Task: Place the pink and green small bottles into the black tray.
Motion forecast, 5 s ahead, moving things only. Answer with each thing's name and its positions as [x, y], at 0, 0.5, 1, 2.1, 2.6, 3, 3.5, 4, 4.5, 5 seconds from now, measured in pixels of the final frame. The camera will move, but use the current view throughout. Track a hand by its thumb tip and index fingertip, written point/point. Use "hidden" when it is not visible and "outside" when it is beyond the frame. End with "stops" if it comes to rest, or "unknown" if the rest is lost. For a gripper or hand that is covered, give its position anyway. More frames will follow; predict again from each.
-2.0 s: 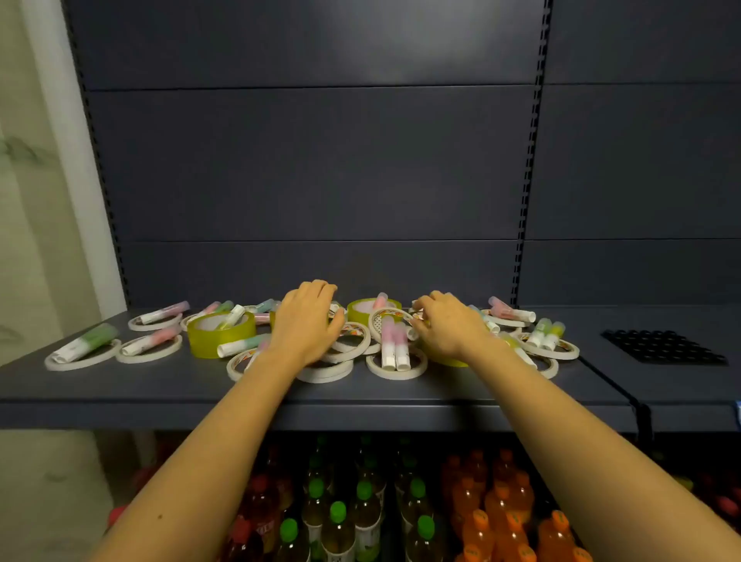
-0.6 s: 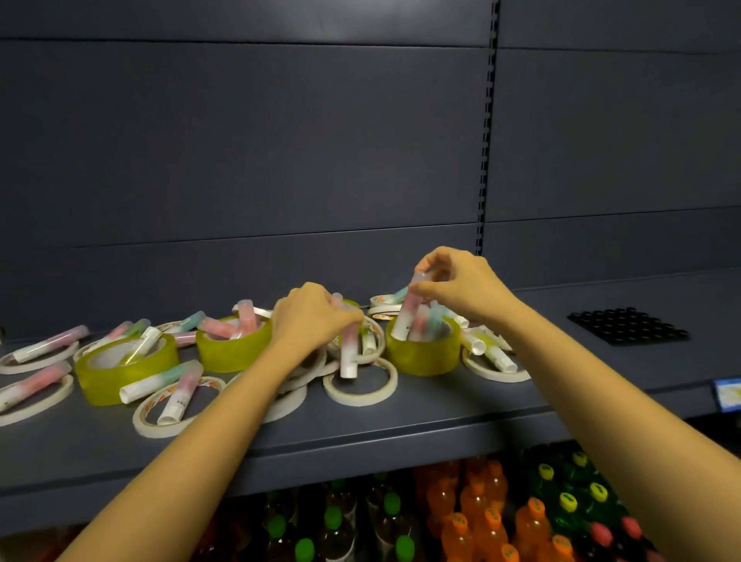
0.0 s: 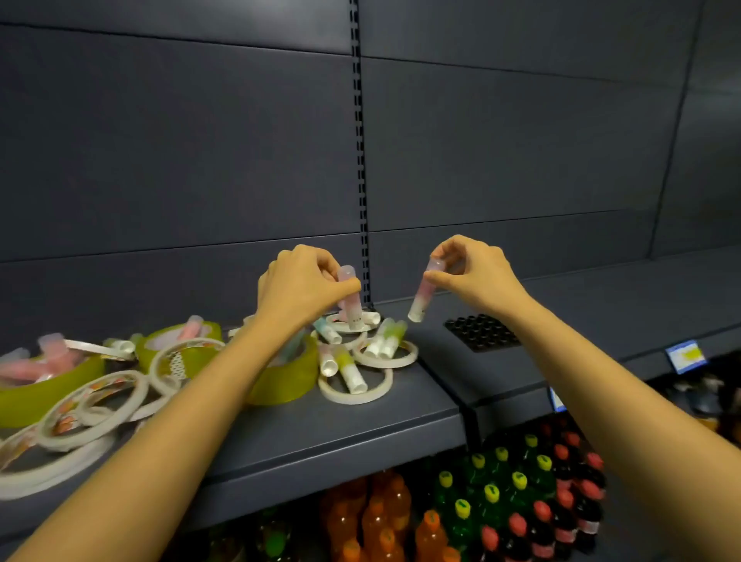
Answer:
pink small bottle: [350, 295] [457, 293] [457, 299] stops
pink small bottle: [426, 291] [493, 286] [484, 290] [464, 301] stops
green small bottle: [380, 337] [380, 337] [380, 337] [380, 337] [380, 337] [380, 337] [394, 327] [461, 286] [483, 294] [478, 297]
yellow small bottle: [393, 340] [393, 340] [393, 340] [393, 340] [393, 340] [392, 338] [437, 295] [496, 278] [510, 287] [502, 285]
left hand: [353, 278]/[343, 286] [458, 276]/[455, 279] [461, 282]/[452, 286] [425, 269]/[414, 275] [323, 285]/[310, 292] [356, 302]/[343, 318] [403, 330]/[375, 326] [470, 273]/[456, 269] [490, 280]/[477, 271] [488, 278]/[472, 269]
right hand: [425, 271]/[431, 258] [489, 271]/[489, 260] [479, 276]/[478, 266] [452, 265]/[453, 271] [389, 303]/[408, 307] [391, 311]/[411, 322] [433, 264]/[442, 270] [496, 251]/[501, 254] [507, 265]/[508, 263] [501, 262]/[499, 261]

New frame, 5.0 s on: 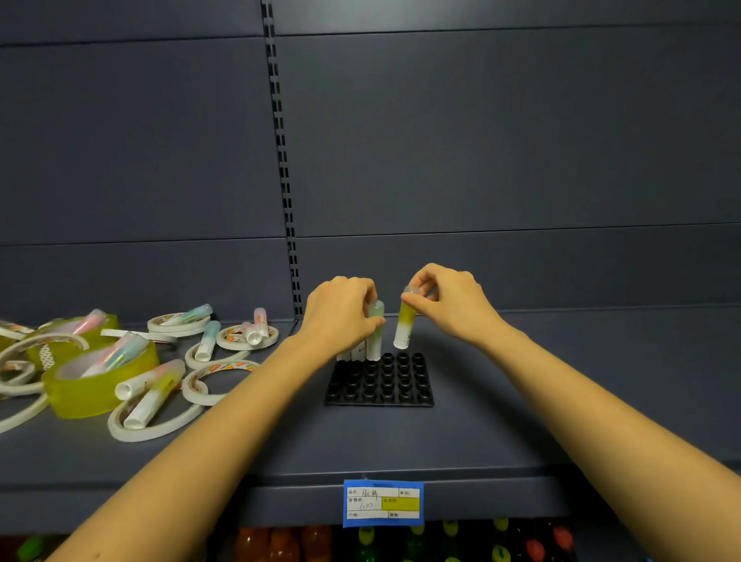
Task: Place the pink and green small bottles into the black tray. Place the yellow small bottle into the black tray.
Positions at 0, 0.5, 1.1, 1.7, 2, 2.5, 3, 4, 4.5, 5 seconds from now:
yellow small bottle: [405, 321] [389, 332] stops
yellow small bottle: [153, 399] [153, 399] [153, 399] [153, 399] [175, 403] [236, 332] [406, 322] [403, 327] stops
white tape roll: [221, 381] [221, 381] [221, 381] [221, 381] [222, 382] [224, 383] [276, 341] [396, 339] [631, 354] outside
left hand: [387, 309]/[373, 295] [379, 303]/[362, 303] [216, 286]/[218, 287] [124, 344]/[112, 356] [125, 345]/[112, 362] [199, 397]/[216, 385] [261, 357]/[276, 344] [395, 356]/[395, 345] [656, 373]/[641, 364] outside
right hand: [402, 291]/[409, 288] [382, 303]/[391, 293] [336, 268]/[336, 273] [138, 369]/[183, 376] [134, 368]/[188, 355] [241, 289]/[247, 302] [406, 289]/[425, 289] [430, 313]/[432, 279] [710, 325]/[690, 317] outside

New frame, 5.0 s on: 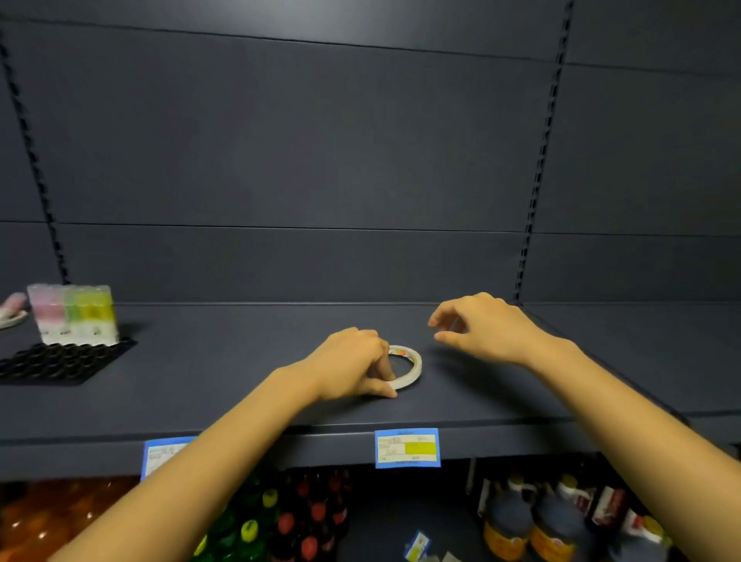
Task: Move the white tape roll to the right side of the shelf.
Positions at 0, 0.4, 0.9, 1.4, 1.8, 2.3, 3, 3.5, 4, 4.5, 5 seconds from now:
pink small bottle: outside outside outside outside outside outside outside [112, 308] [120, 310] [116, 320] [119, 313]
white tape roll: outside outside outside outside outside outside outside outside outside [33, 334] [220, 346]
left hand: [400, 388]/[393, 381] [276, 339]/[281, 328] outside outside outside outside outside outside outside outside [179, 326]/[161, 342]
right hand: [432, 332]/[426, 325] [341, 334]/[332, 326] [21, 377]/[25, 365] outside outside outside outside [103, 293]/[114, 280] [101, 292]/[114, 284] [84, 279]/[115, 275] [279, 306]/[290, 305]

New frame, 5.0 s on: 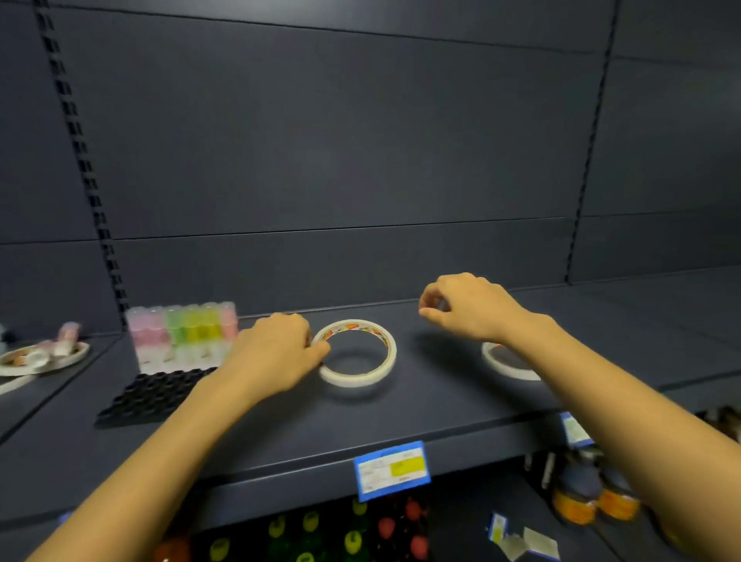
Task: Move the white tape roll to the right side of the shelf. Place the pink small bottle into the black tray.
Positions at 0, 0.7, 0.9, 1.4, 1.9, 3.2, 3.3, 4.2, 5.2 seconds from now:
white tape roll: [354, 353] [572, 342] [564, 347] [564, 347] hidden hidden hidden hidden hidden
teal-green small bottle: outside outside outside outside outside [6, 378] [4, 377] outside [143, 348]
pink small bottle: outside outside outside outside outside outside outside outside [92, 351]
left hand: [323, 336]/[301, 356] [554, 326]/[541, 335] [548, 315]/[525, 325] [265, 366]/[226, 376] outside outside outside outside [100, 336]/[87, 332]
right hand: [418, 305]/[419, 304] [609, 285]/[600, 285] [594, 287]/[585, 288] [371, 335]/[358, 329] outside/[3, 424] outside outside outside [121, 328]/[135, 317]

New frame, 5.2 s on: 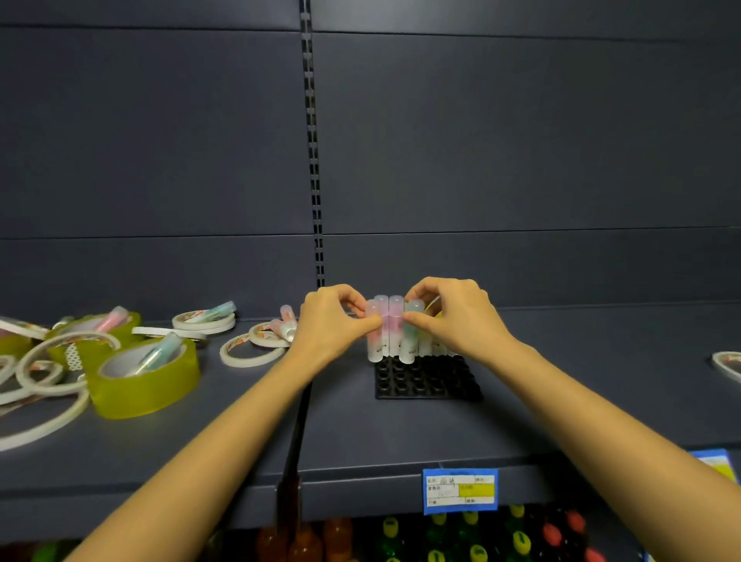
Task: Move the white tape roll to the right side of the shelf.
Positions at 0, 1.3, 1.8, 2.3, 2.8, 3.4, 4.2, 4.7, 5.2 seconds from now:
pink small bottle: hidden hidden hidden [282, 300] [325, 287] [347, 285] [413, 330] stops
white tape roll: [271, 336] [271, 336] [271, 336] [271, 336] [279, 335] [261, 293] [329, 333] [386, 325] [604, 337]
left hand: [377, 319]/[371, 315] [314, 302]/[308, 314] [218, 309]/[212, 316] [231, 301]/[219, 310] [261, 328]/[249, 331] [243, 287]/[224, 300] [304, 319]/[288, 342] [353, 313]/[337, 339] [566, 319]/[549, 339]
right hand: [399, 313]/[403, 304] [369, 277]/[382, 286] [270, 307]/[285, 307] [278, 294]/[281, 305] [304, 268]/[323, 273] [329, 267]/[347, 262] [406, 317]/[411, 297] [434, 307]/[429, 282] [670, 308]/[655, 300]

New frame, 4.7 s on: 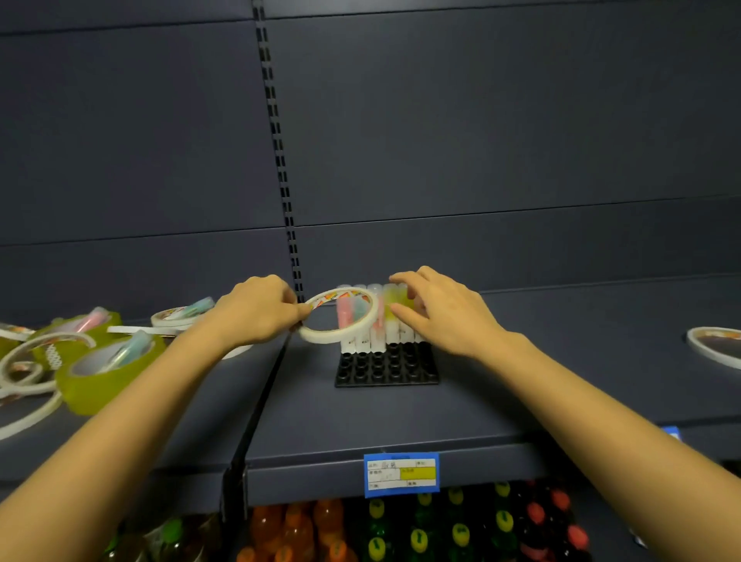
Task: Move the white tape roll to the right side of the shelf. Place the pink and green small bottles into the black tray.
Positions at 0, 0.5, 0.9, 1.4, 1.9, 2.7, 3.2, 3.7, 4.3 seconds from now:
white tape roll: [338, 315] [564, 318] outside outside stops
pink small bottle: [241, 326] [241, 326] [241, 326] [241, 326] [241, 326] [215, 336] [231, 300] [265, 270] [384, 307]
white tape roll: [226, 345] [226, 345] [226, 345] [226, 345] [226, 345] [226, 345] [226, 345] [232, 340] [273, 321]
left hand: [308, 304]/[290, 331] [522, 301]/[503, 322] [709, 311]/[693, 327] [649, 300]/[616, 316] [312, 361]/[291, 373] [116, 360]/[112, 368] [187, 327]/[196, 319] [216, 347]/[219, 344] [254, 328]/[263, 323]
right hand: [389, 295]/[387, 270] [630, 285]/[619, 278] outside outside/[735, 287] [451, 329]/[435, 326] [206, 332]/[223, 321] [210, 290]/[229, 284] [255, 265]/[261, 233] [387, 299]/[395, 275]

